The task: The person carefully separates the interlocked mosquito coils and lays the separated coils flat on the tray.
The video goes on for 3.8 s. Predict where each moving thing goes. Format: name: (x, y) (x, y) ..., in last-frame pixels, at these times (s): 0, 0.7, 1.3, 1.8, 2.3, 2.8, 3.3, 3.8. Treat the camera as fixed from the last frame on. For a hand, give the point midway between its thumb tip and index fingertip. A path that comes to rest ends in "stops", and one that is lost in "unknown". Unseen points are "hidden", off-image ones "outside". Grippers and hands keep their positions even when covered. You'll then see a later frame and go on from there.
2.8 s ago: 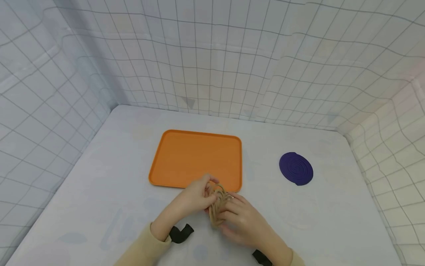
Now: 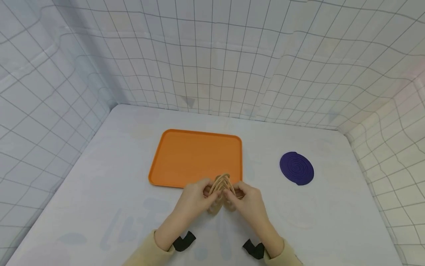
tan spiral mosquito coil: (218, 193) (216, 194) (220, 194) (221, 194) (221, 186) (220, 180) stops
tan spiral mosquito coil: (223, 193) (221, 194) (225, 197) (225, 196) (225, 187) (224, 181) stops

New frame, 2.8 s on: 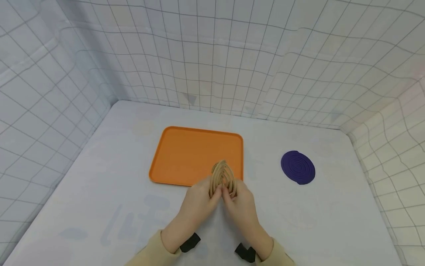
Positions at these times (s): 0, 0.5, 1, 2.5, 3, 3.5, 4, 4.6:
left hand: (211, 189) (208, 187) (207, 187) (211, 187) (209, 186) (208, 183) (210, 177) (208, 171)
right hand: (217, 190) (217, 191) (219, 191) (222, 187) (226, 185) (228, 182) (226, 178) (227, 175)

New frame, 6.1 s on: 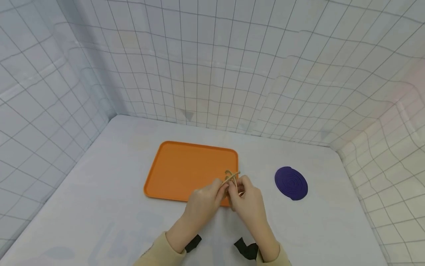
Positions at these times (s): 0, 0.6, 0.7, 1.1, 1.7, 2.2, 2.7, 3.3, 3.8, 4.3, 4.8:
tan spiral mosquito coil: (228, 183) (223, 181) (222, 181) (221, 181) (220, 181) (222, 182) (222, 182) (220, 180) (219, 181) (219, 180) (216, 178)
tan spiral mosquito coil: (233, 184) (229, 182) (227, 182) (225, 181) (225, 182) (226, 183) (226, 183) (224, 181) (223, 182) stops
left hand: (218, 189) (212, 188) (213, 187) (213, 187) (210, 189) (210, 189) (210, 190) (209, 185) (207, 184) (209, 186) (205, 180)
right hand: (224, 186) (221, 187) (222, 188) (224, 187) (224, 185) (222, 189) (223, 188) (224, 187) (223, 188) (219, 185) (211, 189)

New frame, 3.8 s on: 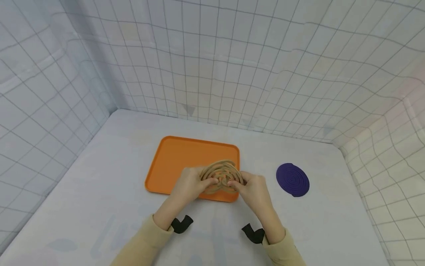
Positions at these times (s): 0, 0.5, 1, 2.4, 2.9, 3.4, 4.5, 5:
tan spiral mosquito coil: (220, 177) (220, 176) (217, 175) (220, 195) (217, 196) (218, 198) (218, 196) (216, 192)
tan spiral mosquito coil: (224, 178) (224, 177) (222, 176) (222, 196) (218, 196) (220, 198) (222, 197) (223, 194)
right hand: (225, 184) (220, 181) (213, 185) (228, 185) stops

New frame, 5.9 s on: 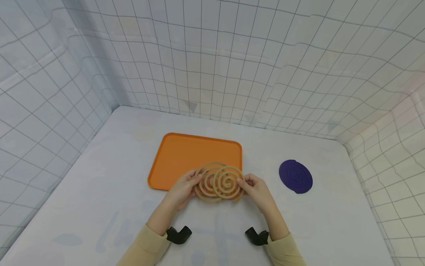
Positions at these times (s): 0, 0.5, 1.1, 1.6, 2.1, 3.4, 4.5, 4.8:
tan spiral mosquito coil: (212, 182) (209, 176) (201, 174) (197, 173) (197, 176) stops
tan spiral mosquito coil: (228, 183) (226, 178) (230, 173) (230, 172) (230, 173) (227, 179) stops
left hand: (197, 173) (192, 172) (182, 169) (179, 168) (178, 172) (174, 174) stops
right hand: (231, 182) (229, 177) (232, 173) (234, 172) (233, 173) (231, 177) (231, 181) (236, 179)

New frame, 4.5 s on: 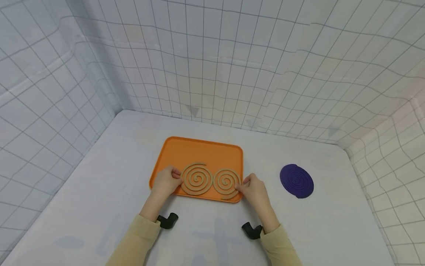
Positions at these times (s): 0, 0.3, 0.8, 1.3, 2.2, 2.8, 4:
purple interlocked mosquito coil disc: (297, 181) (297, 181) (297, 181) (297, 181) (296, 181) (292, 180) (256, 179)
left hand: (175, 178) (174, 177) (191, 163) (254, 170) (274, 174) (269, 173) (232, 171)
right hand: (233, 185) (237, 182) (262, 177) (295, 179) (306, 181) (301, 181) (265, 181)

